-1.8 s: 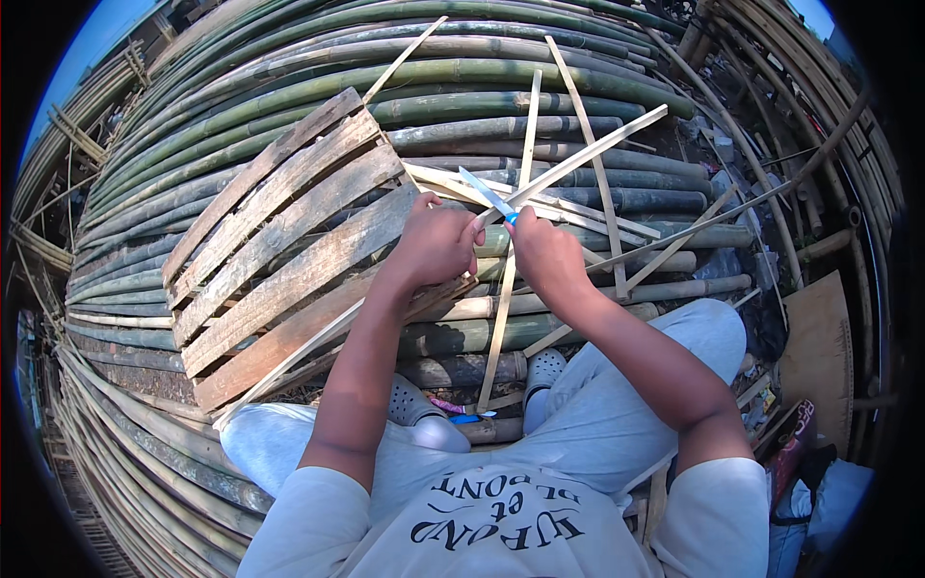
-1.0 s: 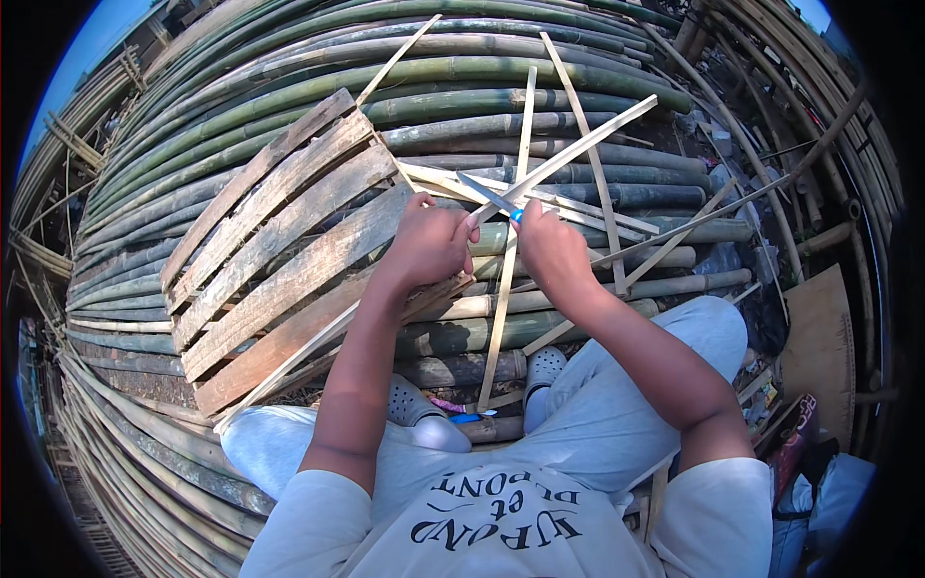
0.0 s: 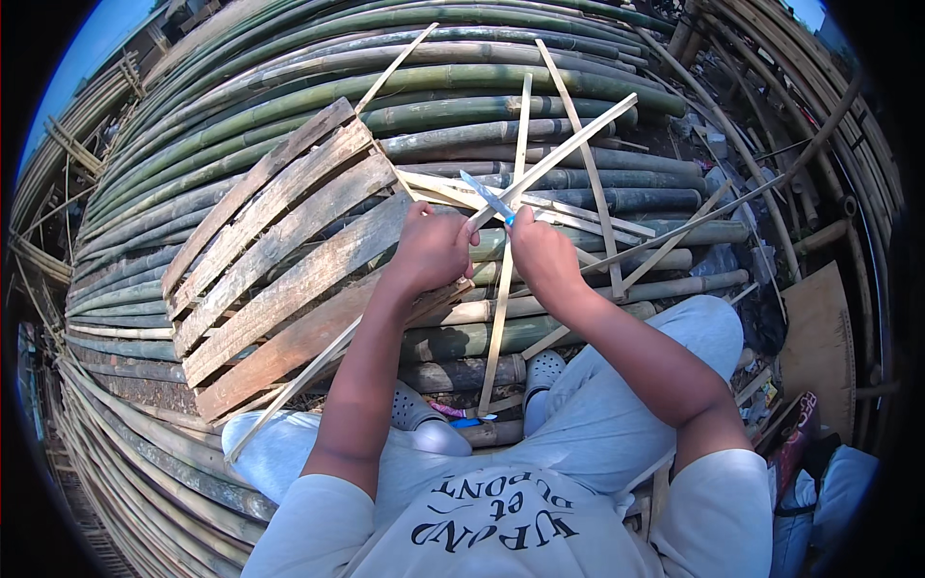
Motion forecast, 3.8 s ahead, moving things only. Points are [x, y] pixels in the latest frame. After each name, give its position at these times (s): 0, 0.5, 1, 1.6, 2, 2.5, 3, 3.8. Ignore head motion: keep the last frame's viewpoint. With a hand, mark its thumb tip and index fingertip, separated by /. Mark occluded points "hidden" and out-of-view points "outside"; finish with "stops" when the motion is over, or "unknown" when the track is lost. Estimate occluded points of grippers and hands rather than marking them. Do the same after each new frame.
knife with blue handle: [500, 207] [494, 195] [476, 208] [482, 198] [484, 202] [504, 196] [499, 187] [471, 208]
right hand: [505, 230]/[520, 235] [499, 222]/[517, 225] [497, 212]/[515, 215] [512, 201]/[527, 203] [509, 207]/[526, 207] [527, 218]/[533, 216] [527, 203]/[536, 203] [509, 210]/[519, 208]

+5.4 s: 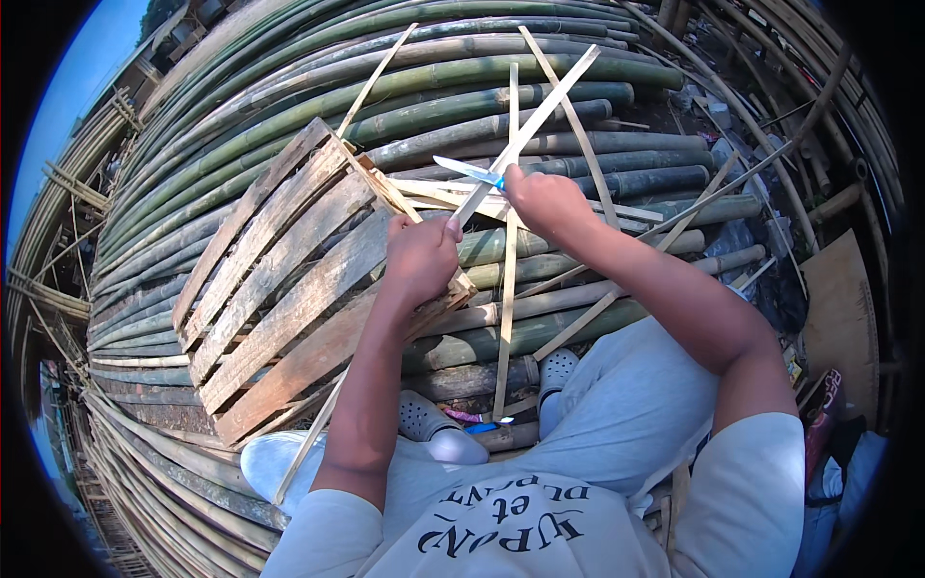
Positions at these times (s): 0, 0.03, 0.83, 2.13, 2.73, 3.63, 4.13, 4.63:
knife with blue handle: [487, 176] [486, 179] [536, 135] [475, 157] [495, 121] [586, 106] [546, 145] [491, 202]
long pale bamboo strip: [465, 211] [466, 215] [468, 215] [465, 213] [462, 217] [461, 215] [466, 230] [476, 220]
left hand: [452, 223]/[454, 246] [452, 224]/[454, 247] [453, 225]/[455, 249] [451, 224]/[451, 247] [454, 225]/[453, 248] [438, 239]/[445, 250] [454, 243]/[447, 251] [464, 235]/[455, 256]
right hand: [499, 218]/[509, 212] [501, 215]/[512, 210] [543, 168]/[551, 168] [497, 172]/[506, 172] [517, 138]/[525, 145] [577, 131]/[592, 140] [528, 162]/[550, 190] [497, 211]/[519, 215]

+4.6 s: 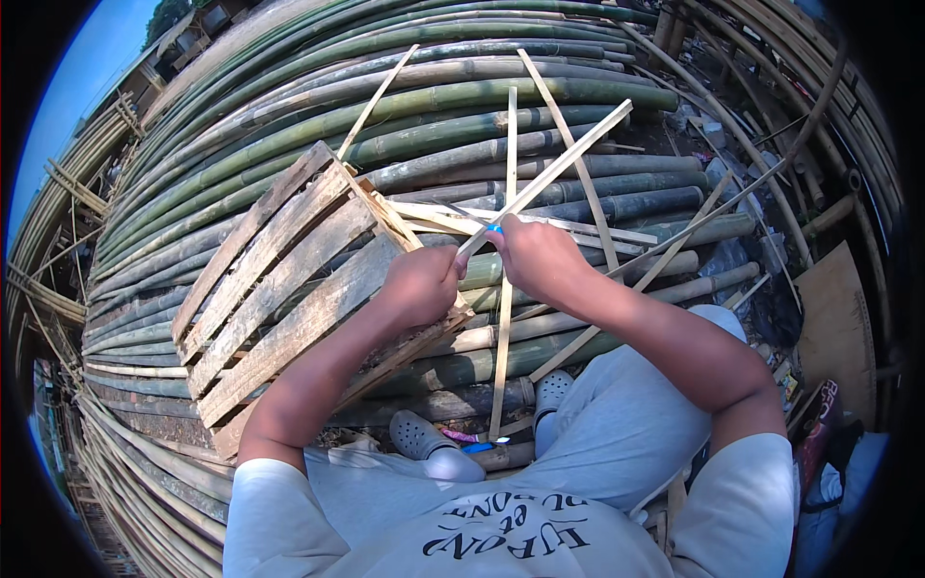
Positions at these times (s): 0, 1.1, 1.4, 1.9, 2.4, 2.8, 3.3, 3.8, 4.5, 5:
knife with blue handle: [488, 225] [490, 219] [478, 228] [503, 216] [502, 214] [491, 210] [512, 235] [509, 226] [481, 241] [488, 236]
long pale bamboo strip: [474, 243] [476, 241] [479, 243] [480, 240] [475, 238] [478, 225] [492, 257] [473, 244] stops
left hand: [462, 258]/[453, 278] [468, 252]/[460, 275] [472, 249]/[459, 274] [474, 244]/[461, 265] [463, 250]/[461, 268] [469, 234]/[462, 256] [485, 268]/[466, 291] [466, 257]/[452, 264] [469, 256]/[453, 274] [472, 260]/[457, 280]
right hand: [494, 234]/[515, 238] [497, 241]/[520, 243] [491, 246]/[515, 244] [503, 239]/[528, 241] [509, 227]/[531, 234] [504, 220]/[526, 232] [525, 250]/[541, 251] [520, 242]/[537, 246] [511, 245]/[521, 249] [510, 241]/[529, 244]

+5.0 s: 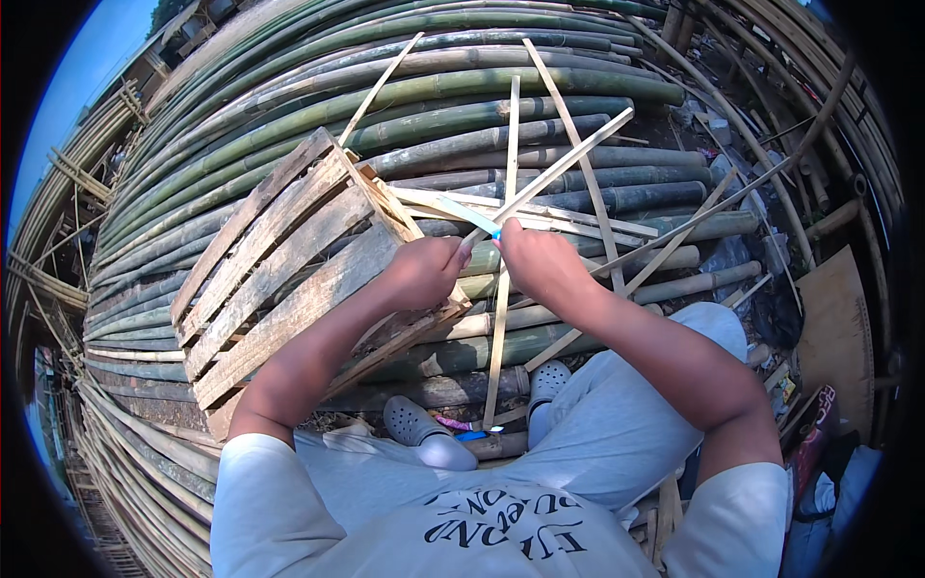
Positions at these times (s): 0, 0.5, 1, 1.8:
knife with blue handle: [486, 224] [486, 233] [493, 226] [544, 168]
right hand: [507, 230]/[527, 234] [508, 236]/[527, 237] [516, 223]/[533, 228] [539, 197]/[558, 202]

